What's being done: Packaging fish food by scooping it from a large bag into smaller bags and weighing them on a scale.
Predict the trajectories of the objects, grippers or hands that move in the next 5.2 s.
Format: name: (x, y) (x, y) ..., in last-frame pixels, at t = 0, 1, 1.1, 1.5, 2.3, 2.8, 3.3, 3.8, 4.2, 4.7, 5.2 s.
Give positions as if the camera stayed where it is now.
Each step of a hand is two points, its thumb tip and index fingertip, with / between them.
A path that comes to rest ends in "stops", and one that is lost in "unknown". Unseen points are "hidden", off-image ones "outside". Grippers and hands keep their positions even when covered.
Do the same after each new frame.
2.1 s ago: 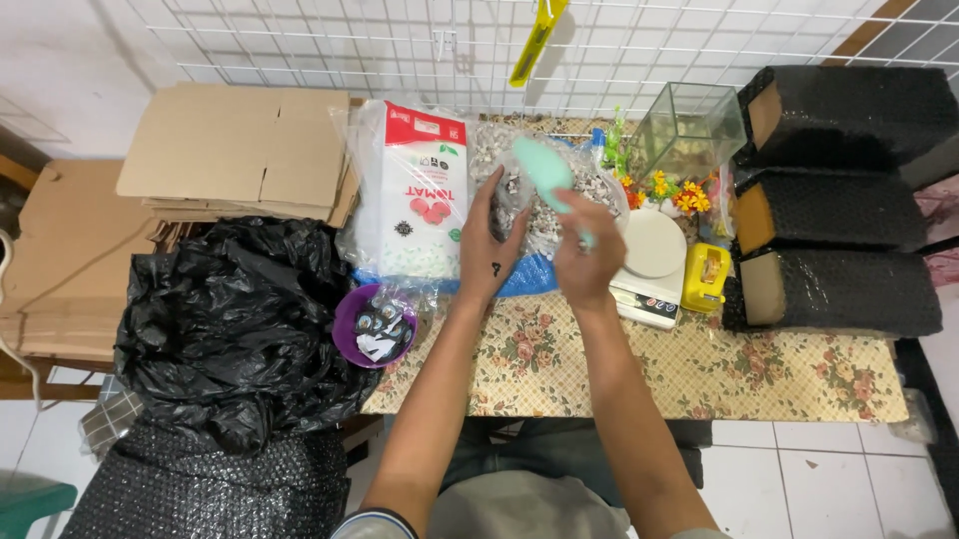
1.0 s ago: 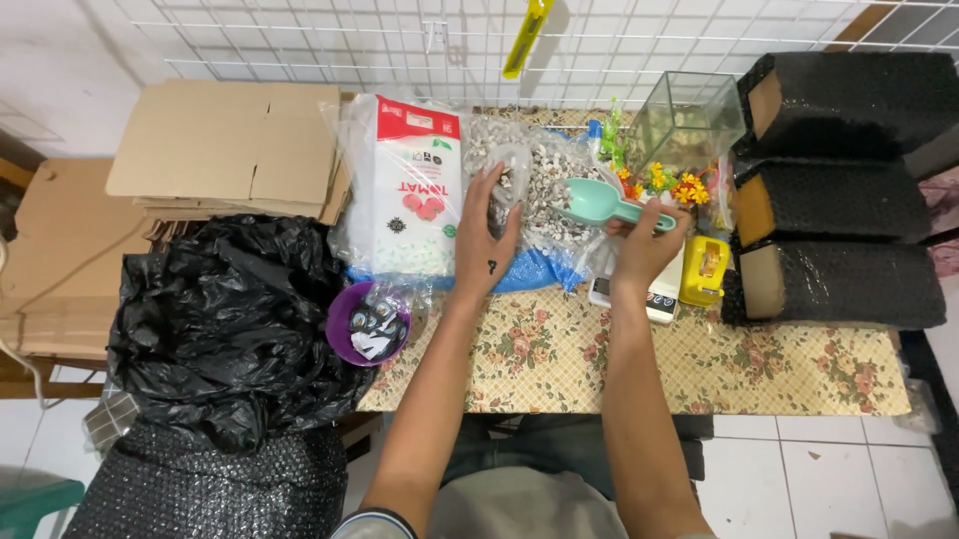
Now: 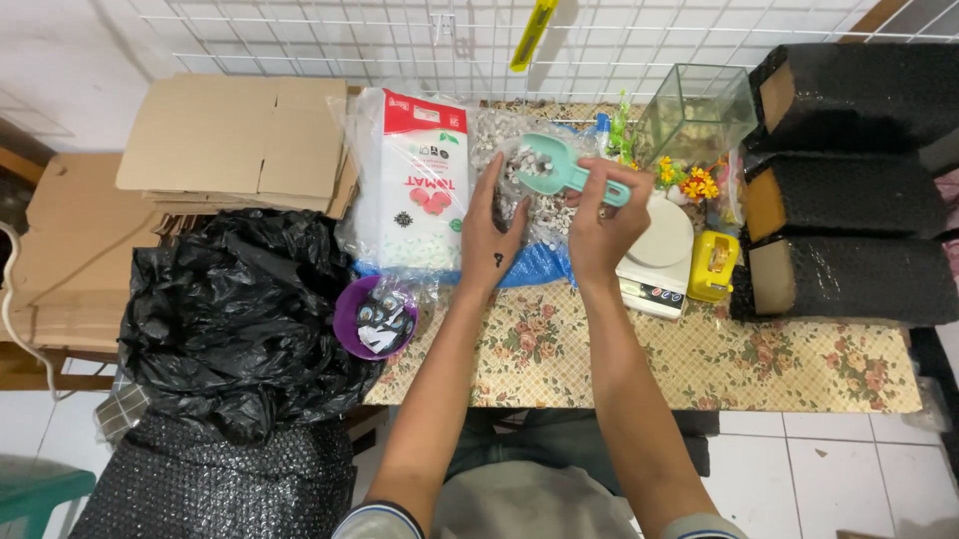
mint green plastic scoop: (557, 169) (556, 163) (586, 167) (608, 177) (614, 190) (565, 167) (545, 160) (585, 165) (564, 187) (571, 191) (589, 184)
small clear plastic bag of pellets: (512, 186) (509, 184) (511, 181) (512, 182) (513, 182) (512, 187) (507, 187) (505, 179) (509, 184) (509, 172) (609, 229)
left hand: (529, 199)/(502, 151) (526, 198)/(498, 154) (525, 200)/(504, 160) (523, 198)/(512, 171) (522, 199)/(500, 156) (525, 202)/(500, 155) (521, 198)/(494, 152) (512, 196)/(500, 160) (500, 178)/(496, 174) (490, 127)/(490, 119) (616, 187)/(619, 168)
right hand: (598, 166)/(603, 170) (590, 183)/(600, 177) (631, 181)/(638, 172) (647, 177)/(651, 182) (675, 201)/(681, 200) (620, 163)/(627, 162) (572, 170)/(577, 169) (594, 194)/(595, 187) (560, 231)/(557, 223) (586, 224)/(581, 216) (621, 220)/(617, 216)

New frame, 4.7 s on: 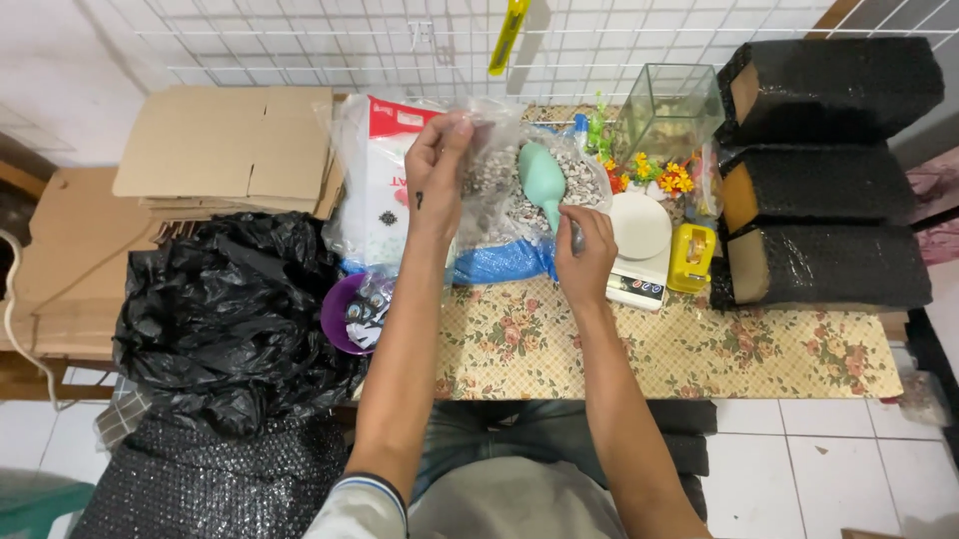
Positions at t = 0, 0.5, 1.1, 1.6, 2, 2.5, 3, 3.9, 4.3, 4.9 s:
small clear plastic bag of pellets: (485, 168) (583, 219) (744, 237) (740, 237) (731, 227) (711, 221) (695, 211) (681, 199) (677, 204) (677, 206)
left hand: (463, 123)/(464, 116) (583, 176)/(587, 158) (633, 313)/(637, 298) (639, 298)/(640, 289) (641, 299)/(647, 293) (576, 224)/(593, 218) (577, 227)/(589, 224) (572, 225)/(585, 223) (567, 223)/(581, 220) (569, 228)/(567, 202)
right hand: (564, 217)/(558, 209) (594, 210)/(590, 207) (781, 240)/(762, 227) (775, 238)/(762, 225) (762, 229)/(750, 217) (738, 224)/(728, 216) (721, 208)/(710, 199) (692, 209)/(747, 190) (697, 213)/(750, 193) (680, 224)/(693, 213)

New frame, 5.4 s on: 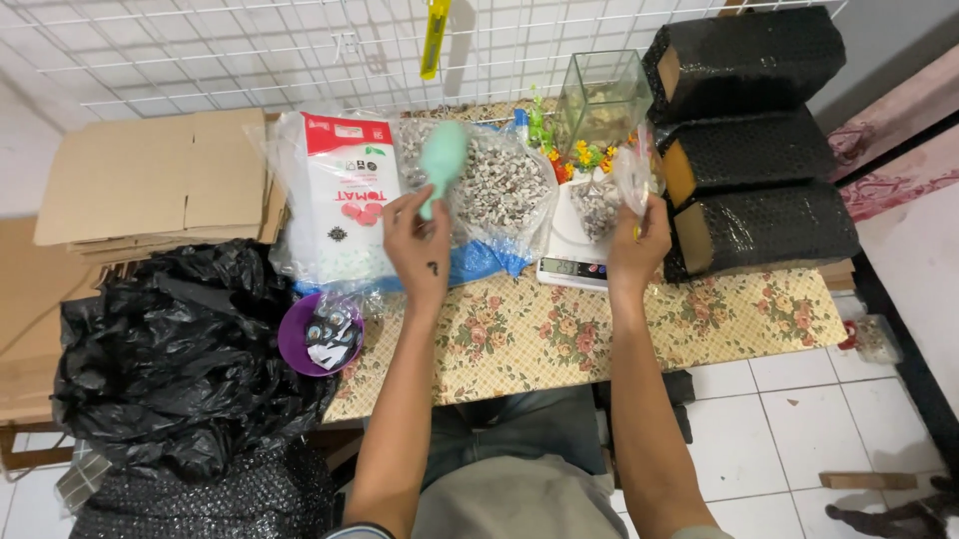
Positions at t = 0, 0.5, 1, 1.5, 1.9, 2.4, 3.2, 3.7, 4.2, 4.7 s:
small clear plastic bag of pellets: (611, 193) (593, 189) (564, 189) (547, 178) (542, 177) (541, 182) (548, 187) (601, 184) stops
left hand: (440, 205)/(435, 187) (494, 209)/(493, 192) (564, 186)/(560, 191) (549, 180)/(535, 172) (525, 191)/(519, 193) (527, 190)/(530, 188) (524, 185)/(511, 186) (587, 175)/(591, 149) (522, 187)/(535, 169) (510, 202)/(523, 189)
right hand: (625, 206)/(631, 195) (609, 173)/(604, 173) (582, 195)/(598, 161) (561, 187)/(591, 202) (543, 166)/(554, 152) (548, 165)/(556, 153) (560, 168)/(561, 158) (616, 188)/(620, 167) (671, 219)/(680, 195) (621, 225)/(654, 178)

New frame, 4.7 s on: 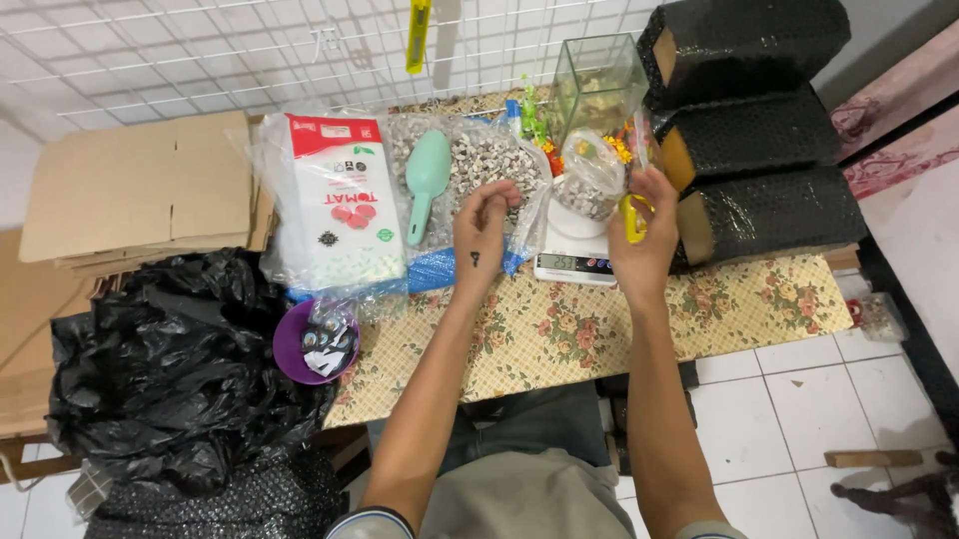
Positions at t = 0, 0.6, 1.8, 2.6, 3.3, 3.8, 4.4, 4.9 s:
small clear plastic bag of pellets: (589, 180) (572, 209) (523, 184) (512, 183) (512, 180) (520, 183) (595, 177) (591, 181)
left hand: (501, 200)/(515, 185) (592, 235)/(580, 189) (510, 207)/(512, 194) (515, 201)/(511, 199) (520, 202)/(511, 196) (527, 195)/(514, 177) (582, 184)/(565, 150) (471, 210)/(479, 180)
right hand: (617, 219)/(650, 170) (602, 171)/(596, 175) (527, 186)/(523, 160) (517, 188)/(514, 156) (522, 187)/(527, 152) (533, 185)/(539, 150) (616, 174)/(616, 174) (612, 209)/(603, 199)

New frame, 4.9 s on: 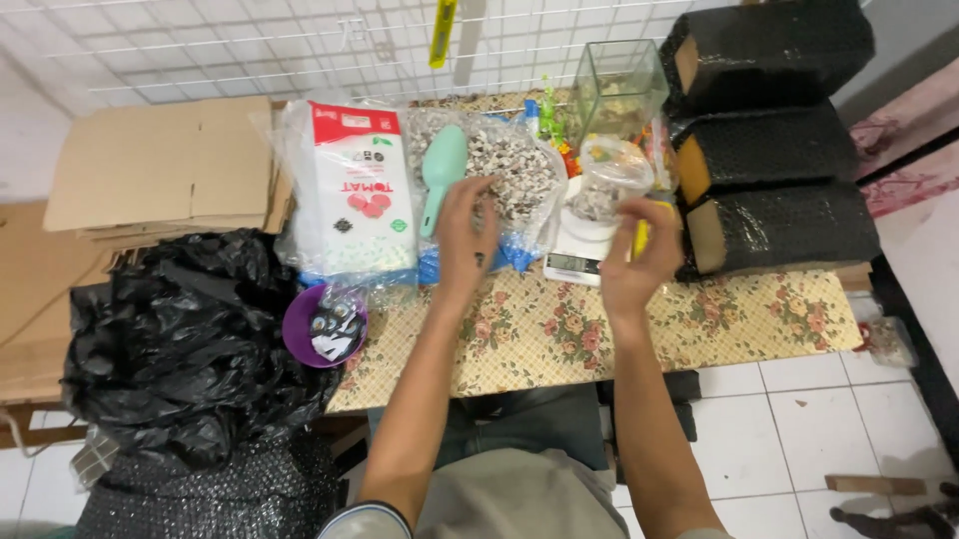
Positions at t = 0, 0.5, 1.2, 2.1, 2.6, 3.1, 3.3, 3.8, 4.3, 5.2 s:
mint green plastic scoop: (442, 169) (424, 158) (701, 189) (700, 184) (661, 219) (662, 200) (650, 213) (670, 223) (654, 212) (658, 213)
small clear plastic bag of pellets: (610, 181) (610, 181) (610, 181) (625, 203) (611, 203) (626, 204) (626, 205) (624, 205) (616, 201) (615, 205)
left hand: (486, 205)/(496, 176) (411, 213)/(410, 180) (561, 169)/(564, 161) (621, 202)/(632, 186) (607, 195)/(635, 168) (622, 197)/(652, 169) (632, 194)/(650, 173) (662, 196)/(667, 152) (581, 217)/(586, 181) (582, 226)/(604, 214)
right hand: (627, 211)/(619, 201) (469, 238)/(463, 220) (662, 215)/(654, 209) (691, 238)/(678, 241) (694, 231)/(685, 222) (695, 195)/(683, 201) (692, 207)/(669, 217) (668, 200)/(663, 202) (671, 206)/(672, 212) (709, 211)/(686, 219)

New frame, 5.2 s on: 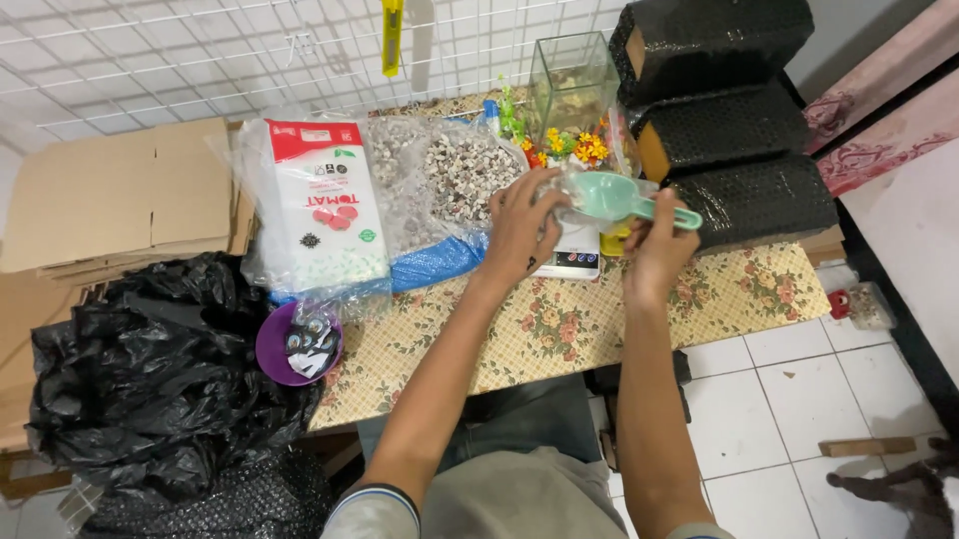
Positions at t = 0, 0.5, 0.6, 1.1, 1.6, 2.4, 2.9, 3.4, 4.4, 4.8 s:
mint green plastic scoop: (622, 199) (648, 190) (645, 190) (650, 189) (631, 184) (582, 168) (668, 172) (699, 198) (673, 203) (659, 198)
small clear plastic bag of pellets: (574, 195) (577, 180) (574, 180) (572, 178) (555, 190) (555, 190) (555, 190) (555, 190) (620, 181) (602, 177)
left hand: (549, 218)/(568, 204) (553, 209)/(575, 191) (553, 206)/(573, 191) (561, 202)/(575, 186) (512, 199)/(526, 180) (513, 231)/(522, 217) (569, 279)/(565, 279) (477, 196)/(473, 180) (634, 183)/(621, 179) (608, 162)/(599, 157)
right hand: (670, 192)/(649, 203) (703, 196)/(675, 195) (701, 197)/(671, 198) (708, 187)/(677, 194) (693, 185)/(662, 192) (619, 174)/(610, 164) (728, 190)/(698, 179) (767, 224)/(735, 217) (737, 196)/(697, 203) (730, 190)/(694, 198)

